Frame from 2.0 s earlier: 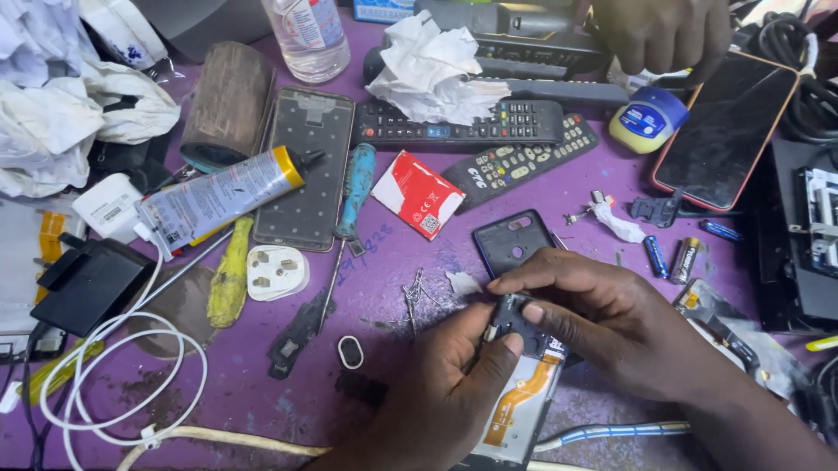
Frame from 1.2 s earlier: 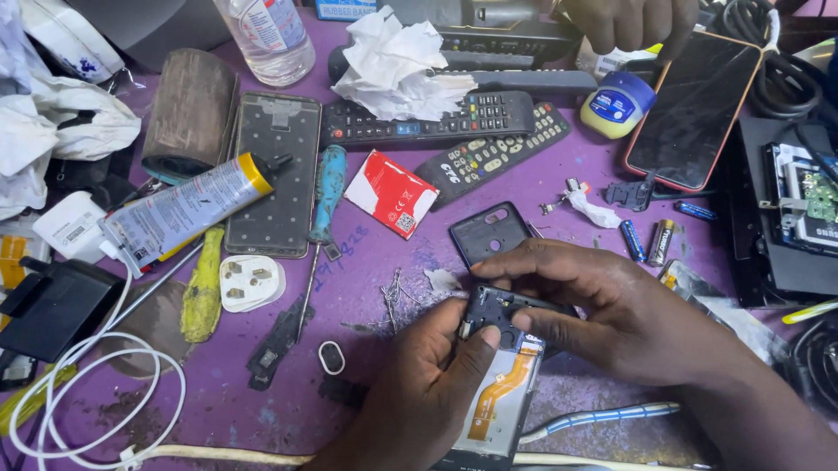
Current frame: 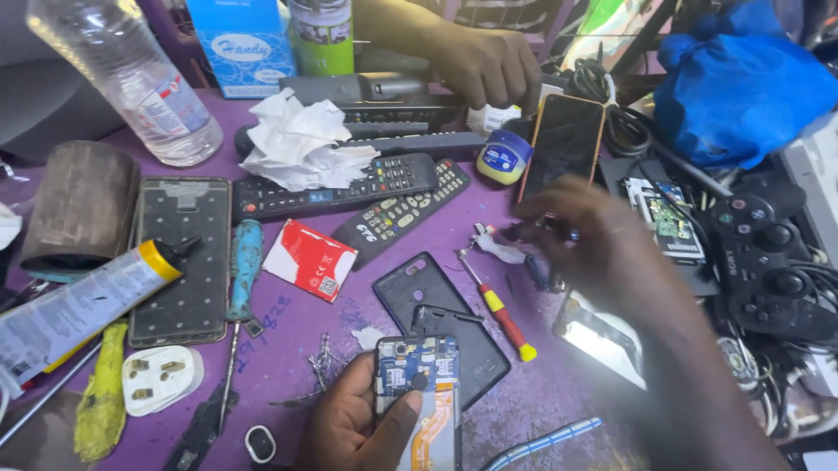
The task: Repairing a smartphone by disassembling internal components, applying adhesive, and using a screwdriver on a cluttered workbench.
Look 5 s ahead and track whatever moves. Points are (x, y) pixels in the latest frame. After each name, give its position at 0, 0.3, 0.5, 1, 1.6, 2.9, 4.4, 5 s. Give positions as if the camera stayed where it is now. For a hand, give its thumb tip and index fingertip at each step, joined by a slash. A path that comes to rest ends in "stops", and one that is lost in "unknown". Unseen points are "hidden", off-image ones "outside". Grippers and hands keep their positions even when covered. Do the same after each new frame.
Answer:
small black speaker module: hidden hidden hidden (532, 243) (543, 226) (448, 314) (436, 400) (437, 408)
right hand: (522, 239)/(507, 221) (532, 239)/(518, 229) (536, 231)/(529, 228) (534, 262)/(521, 242) (553, 239)/(562, 223) (462, 339)/(440, 304) (465, 362)/(458, 352) (461, 420)/(404, 388)

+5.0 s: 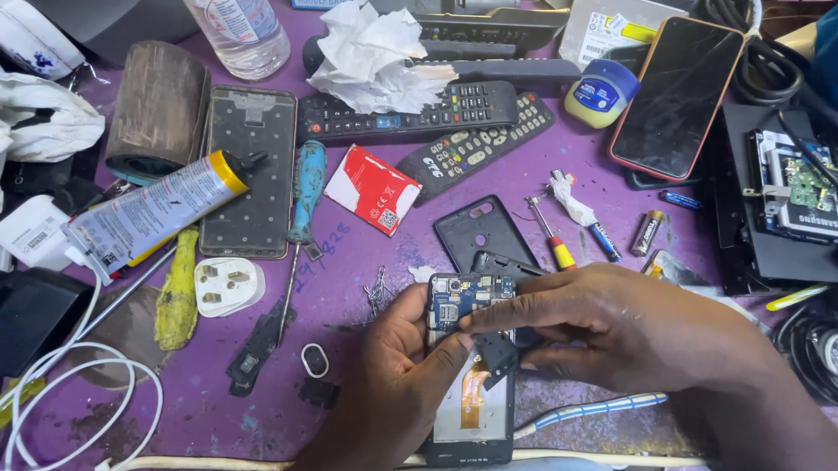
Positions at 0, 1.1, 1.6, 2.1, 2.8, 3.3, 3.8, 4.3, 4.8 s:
opened smartphone with orange flex cable: (469, 368) (474, 363) (474, 361) (473, 361) (474, 361) (474, 361) (484, 340) (470, 281) (431, 240)
small black speaker module: (496, 355) (513, 269) (512, 269) (509, 271) (510, 272) (536, 239) (579, 234) (575, 212) hidden
left hand: (469, 336)/(482, 311) (468, 341)/(483, 306) (467, 340)/(483, 310) (467, 341)/(483, 298) (468, 341)/(485, 299) (467, 341)/(486, 300) (484, 316)/(510, 276) (473, 253)/(495, 216) (433, 210)/(448, 167)
right hand: (521, 371)/(464, 329) (536, 274)/(513, 252) (534, 285)/(512, 253) (528, 294)/(508, 253) (531, 291)/(505, 251) (561, 260)/(535, 213) (594, 227)/(555, 206) (589, 193)/(556, 188) (567, 220)/(569, 213)

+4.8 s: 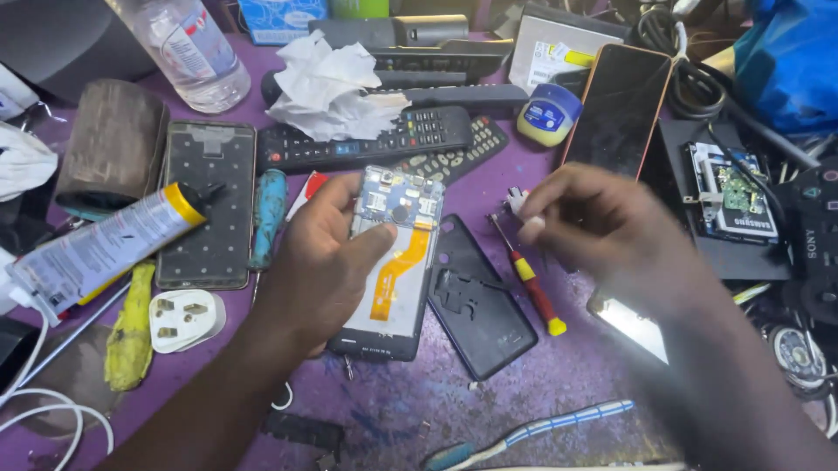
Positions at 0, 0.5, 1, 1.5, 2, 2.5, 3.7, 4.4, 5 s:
opened smartphone with orange flex cable: (390, 262) (410, 270) (450, 277) (455, 299) (447, 309) stops
black plastic motherboard cover with thin arm: (460, 292) (475, 257) (514, 206) (504, 196) (439, 224) (430, 239) (418, 226) stops
left hand: (388, 232)/(403, 190) (403, 254)/(404, 180) (449, 293)/(410, 194) (417, 276)/(423, 237) (412, 246)/(426, 214) (420, 274)/(430, 211) (409, 260)/(422, 201) (406, 261)/(418, 202) (404, 260)/(410, 203)
right hand: (520, 235)/(521, 228) (512, 278)/(513, 277) (523, 239)/(528, 250) (514, 227)/(522, 236) (474, 225)/(476, 215) (466, 230)/(468, 217) (501, 218)/(477, 168) (488, 229)/(463, 197) (498, 213)/(475, 190)

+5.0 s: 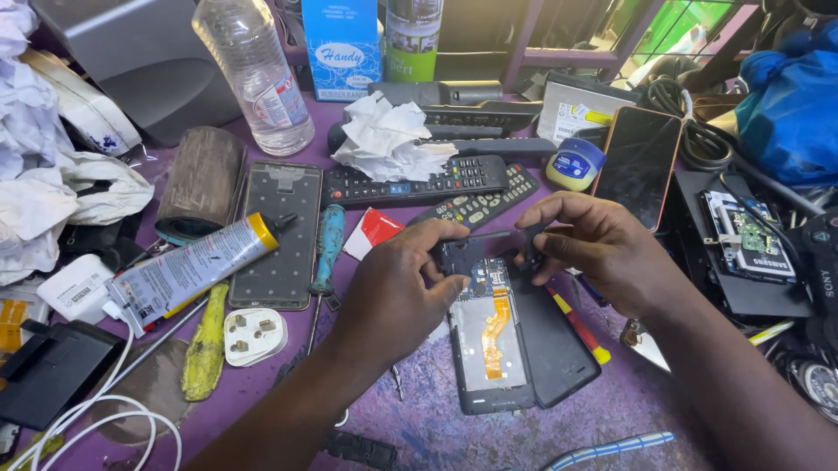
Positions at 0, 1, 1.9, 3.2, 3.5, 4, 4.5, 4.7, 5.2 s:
small black speaker module: (530, 245) (518, 251) (570, 202) (539, 236) (530, 241) (521, 247) stops
left hand: (454, 285)/(459, 235) (458, 286)/(461, 239) (447, 269)/(457, 224) (450, 270)/(464, 226) (458, 274)/(471, 231) (462, 282)/(478, 236) stops
right hand: (535, 246)/(514, 226) (526, 257)/(516, 240) (571, 197)/(568, 180) (533, 247)/(528, 237) (531, 249)/(523, 219) (526, 254)/(521, 225) (522, 255)/(514, 234) stops

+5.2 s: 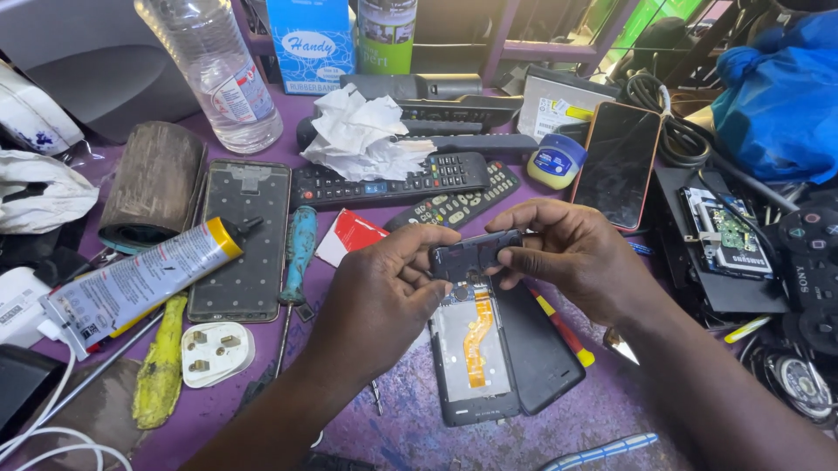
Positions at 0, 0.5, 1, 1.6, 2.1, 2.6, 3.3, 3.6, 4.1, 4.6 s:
small black speaker module: (499, 250) (501, 248) (501, 247) (500, 248) (499, 248) (494, 247) (492, 246) (489, 252) (493, 253) (482, 262)
left hand: (446, 290)/(461, 241) (447, 289)/(460, 240) (450, 291)/(462, 244) (451, 293)/(463, 241) (449, 287)/(459, 241) (450, 286)/(457, 236) (449, 287)/(458, 238) (447, 287)/(459, 237) (447, 286)/(458, 218) (479, 295)/(466, 273)
right hand: (502, 257)/(491, 232) (504, 256)/(490, 229) (506, 254)/(495, 227) (505, 255)/(501, 237) (508, 251)/(505, 236) (507, 247)/(504, 246) (506, 251)/(490, 226) (501, 261)/(480, 225) (506, 251)/(499, 246) (495, 265)/(500, 264)

